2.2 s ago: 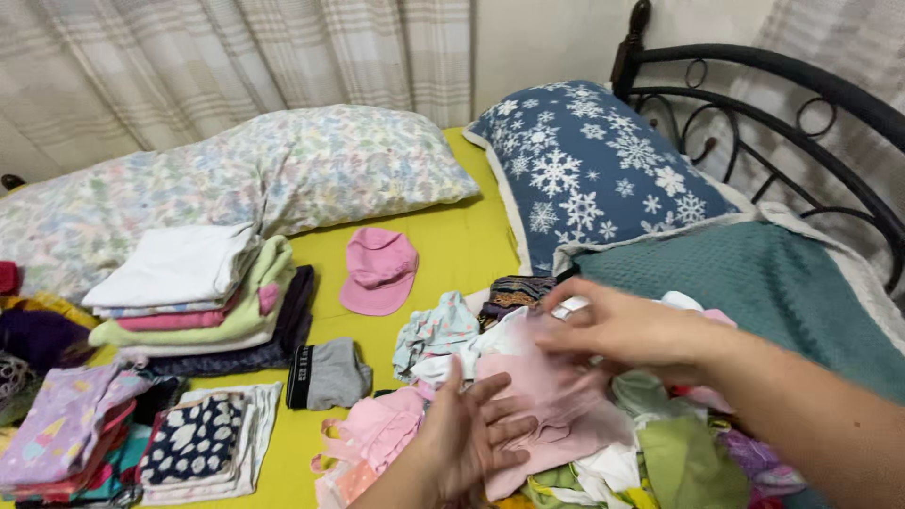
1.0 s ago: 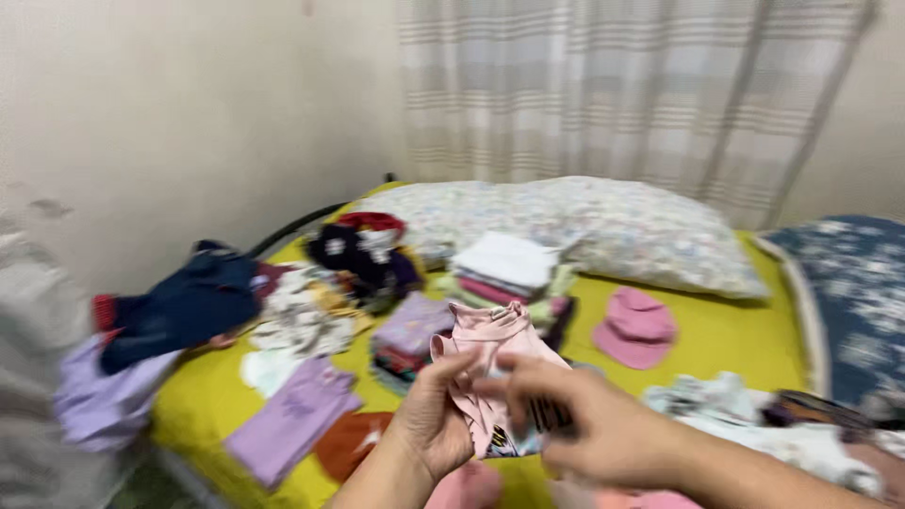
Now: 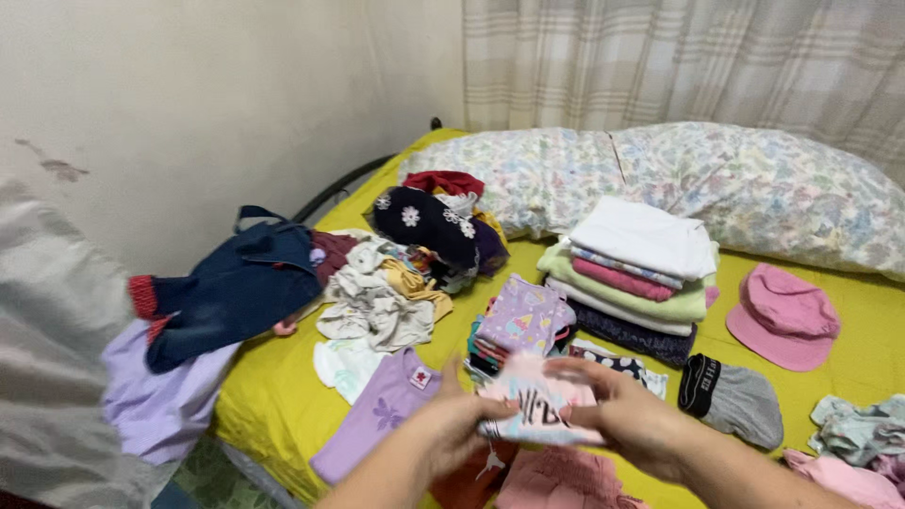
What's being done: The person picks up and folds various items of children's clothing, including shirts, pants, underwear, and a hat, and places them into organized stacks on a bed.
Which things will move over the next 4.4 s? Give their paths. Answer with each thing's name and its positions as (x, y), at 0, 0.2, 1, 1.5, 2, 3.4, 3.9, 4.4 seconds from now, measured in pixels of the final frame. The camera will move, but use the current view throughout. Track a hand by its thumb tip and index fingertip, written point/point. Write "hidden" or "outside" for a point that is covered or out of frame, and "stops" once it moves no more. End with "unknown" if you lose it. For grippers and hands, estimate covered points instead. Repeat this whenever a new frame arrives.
pink shirt with 'Today will Be' print: (540, 402) (515, 324) (500, 310) stops
left hand: (510, 393)/(489, 360) (484, 331)/(481, 299) (467, 326)/(494, 294) (462, 309)/(485, 272) (554, 306)/(582, 264) outside outside outside
right hand: (561, 410)/(559, 354) (532, 354)/(524, 322) (517, 348)/(509, 303) (519, 350)/(532, 313) (680, 400)/(719, 363) outside outside outside

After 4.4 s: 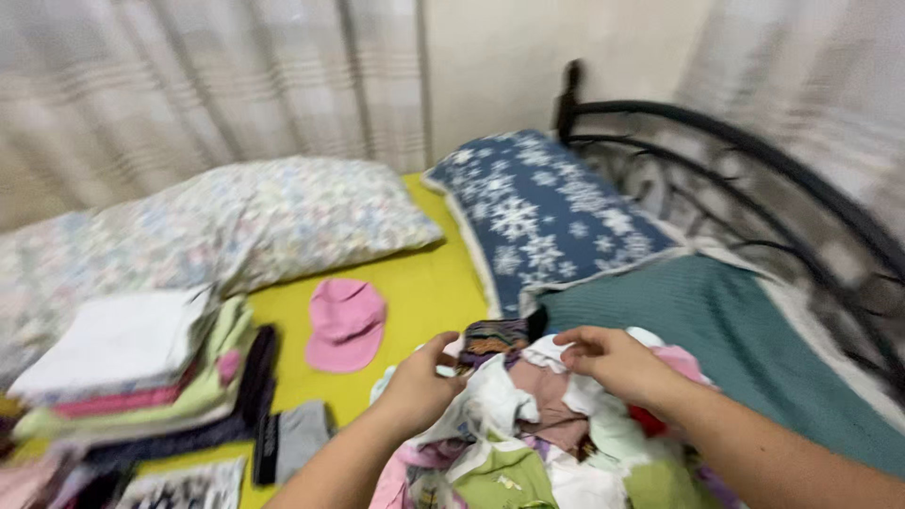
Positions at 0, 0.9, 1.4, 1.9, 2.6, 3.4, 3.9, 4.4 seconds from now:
dark multicolored striped garment: (495, 336) (509, 286) (244, 467) outside outside outside stops
pink ruffled shirt with stars: (396, 481) (396, 481) (396, 481) (396, 481) (396, 481) (404, 448) (404, 397) (398, 423)
left hand: (465, 384)/(459, 336) (441, 384)/(434, 375) (230, 470)/(270, 444) outside outside/(119, 474) (253, 493)/(248, 414) (289, 361)/(292, 331) (340, 271)/(339, 248)
right hand: (573, 364)/(561, 349) (511, 326)/(504, 320) (338, 473)/(330, 459) (207, 500)/(222, 488) outside (404, 415)/(403, 393) (460, 283)/(455, 285) (436, 328)/(448, 264)

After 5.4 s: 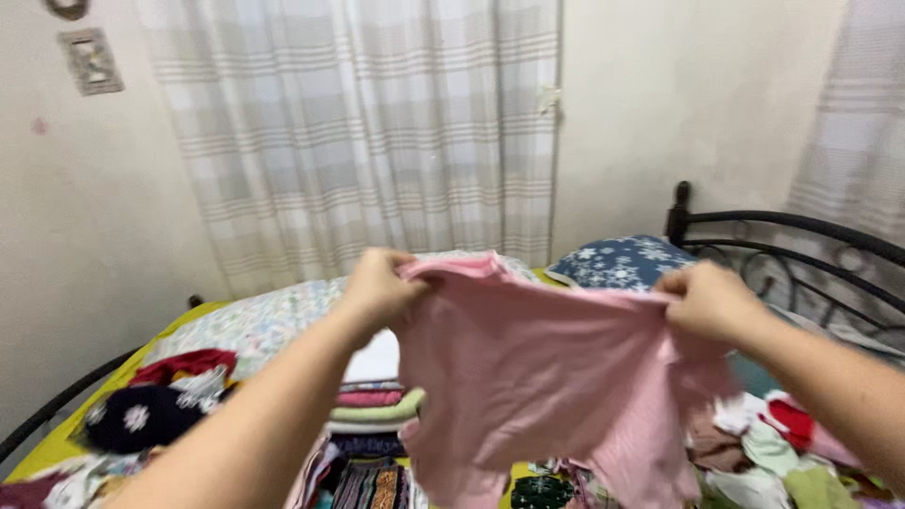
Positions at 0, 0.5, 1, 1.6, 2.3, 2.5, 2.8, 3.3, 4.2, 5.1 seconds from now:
pink ruffled shirt with stars: (552, 382) (552, 376) (559, 373) (631, 388) (765, 431) (753, 440) (743, 462) (742, 465) (721, 475) (735, 447)
left hand: (429, 284)/(430, 281) (414, 257)/(420, 256) (429, 260)/(439, 253) (482, 261)/(494, 257) (615, 311)/(608, 309) (636, 325)/(616, 304) (677, 468)/(650, 416) outside/(671, 473) outside (572, 448)/(587, 426)
right hand: (676, 315)/(660, 304) (691, 333)/(684, 295) (766, 290)/(752, 276) (893, 290)/(881, 284) outside (864, 343)/(870, 314) (793, 468)/(776, 426) outside/(783, 493) outside outside

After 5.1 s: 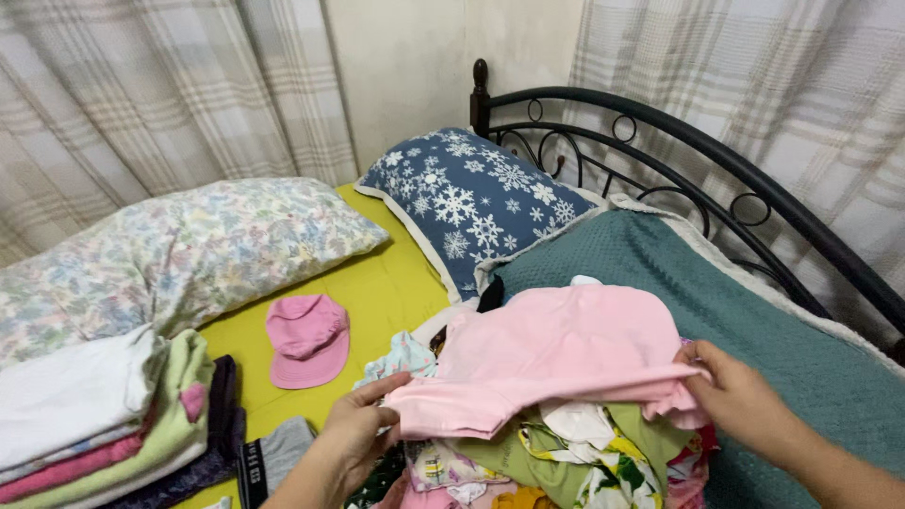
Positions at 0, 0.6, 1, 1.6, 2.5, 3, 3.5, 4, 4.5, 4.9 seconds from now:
pink ruffled shirt with stars: (552, 356) (546, 339) (556, 338) (568, 342) (563, 358) (575, 349) (575, 369) (570, 369) (574, 362) (577, 370)
left hand: (392, 421)/(408, 382) (428, 327)/(435, 345) (432, 365)/(438, 370) (428, 367)/(431, 381) (450, 371)/(437, 389) (420, 404)/(434, 402) (460, 334)/(452, 332) (453, 320)/(446, 335) (435, 315)/(418, 312) (451, 378)/(435, 353)
right hand: (678, 374)/(674, 370) (659, 313)/(657, 310) (668, 335)/(656, 342) (695, 335)/(679, 347) (511, 374)/(505, 352) (532, 387)/(505, 384) (599, 290)/(588, 287) (614, 293)/(619, 288) (654, 297)/(652, 290) (683, 344)/(682, 341)

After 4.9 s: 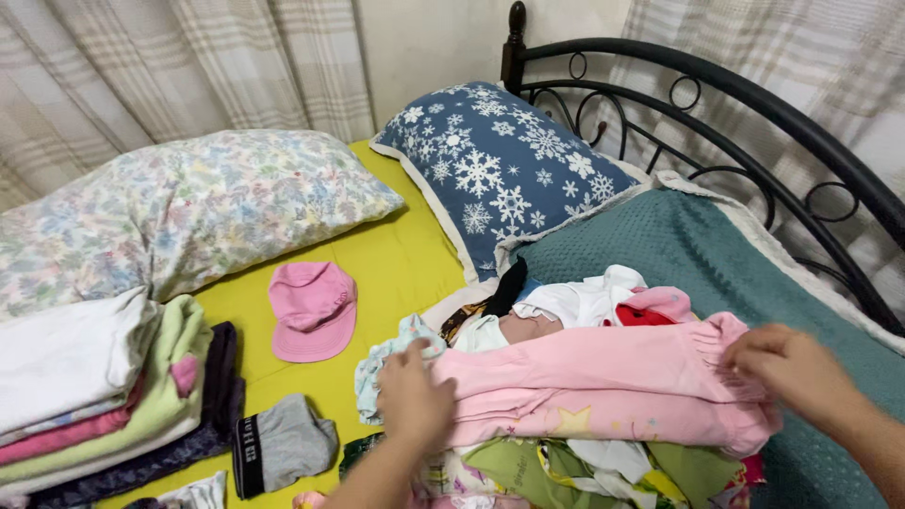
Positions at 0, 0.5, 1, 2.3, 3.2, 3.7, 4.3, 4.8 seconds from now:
pink ruffled shirt with stars: (601, 385) (587, 399) (596, 389) (308, 430) outside outside outside outside
left hand: (454, 382)/(438, 350) (562, 463)/(566, 400) (540, 429)/(544, 374) (262, 360)/(369, 369) outside outside outside outside
right hand: (730, 364)/(729, 359) (715, 384)/(701, 352) (687, 322)/(683, 321) (355, 469)/(340, 437) outside outside outside outside

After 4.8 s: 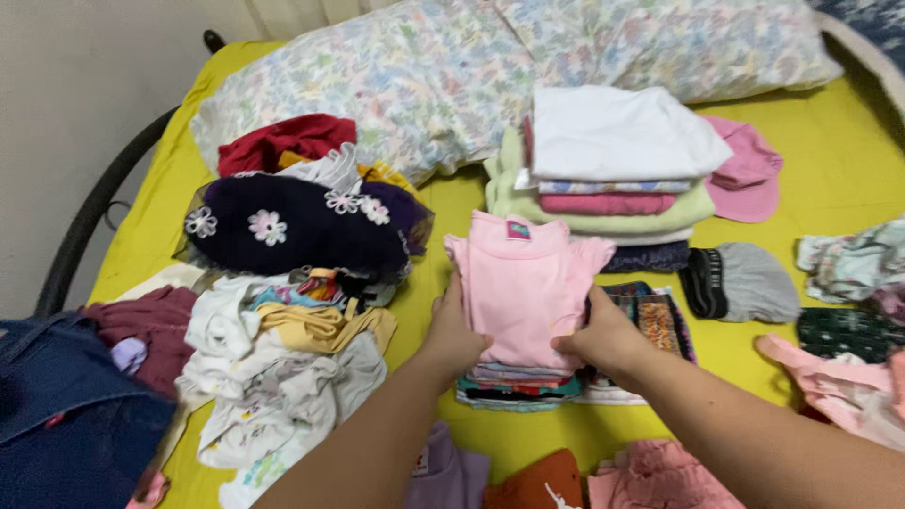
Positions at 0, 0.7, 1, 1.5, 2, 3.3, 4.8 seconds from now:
left hand: (489, 345)/(454, 267) (591, 334)/(584, 223) (757, 303)/(763, 208) outside unknown
right hand: (554, 345)/(565, 296) (756, 344)/(793, 281) outside unknown

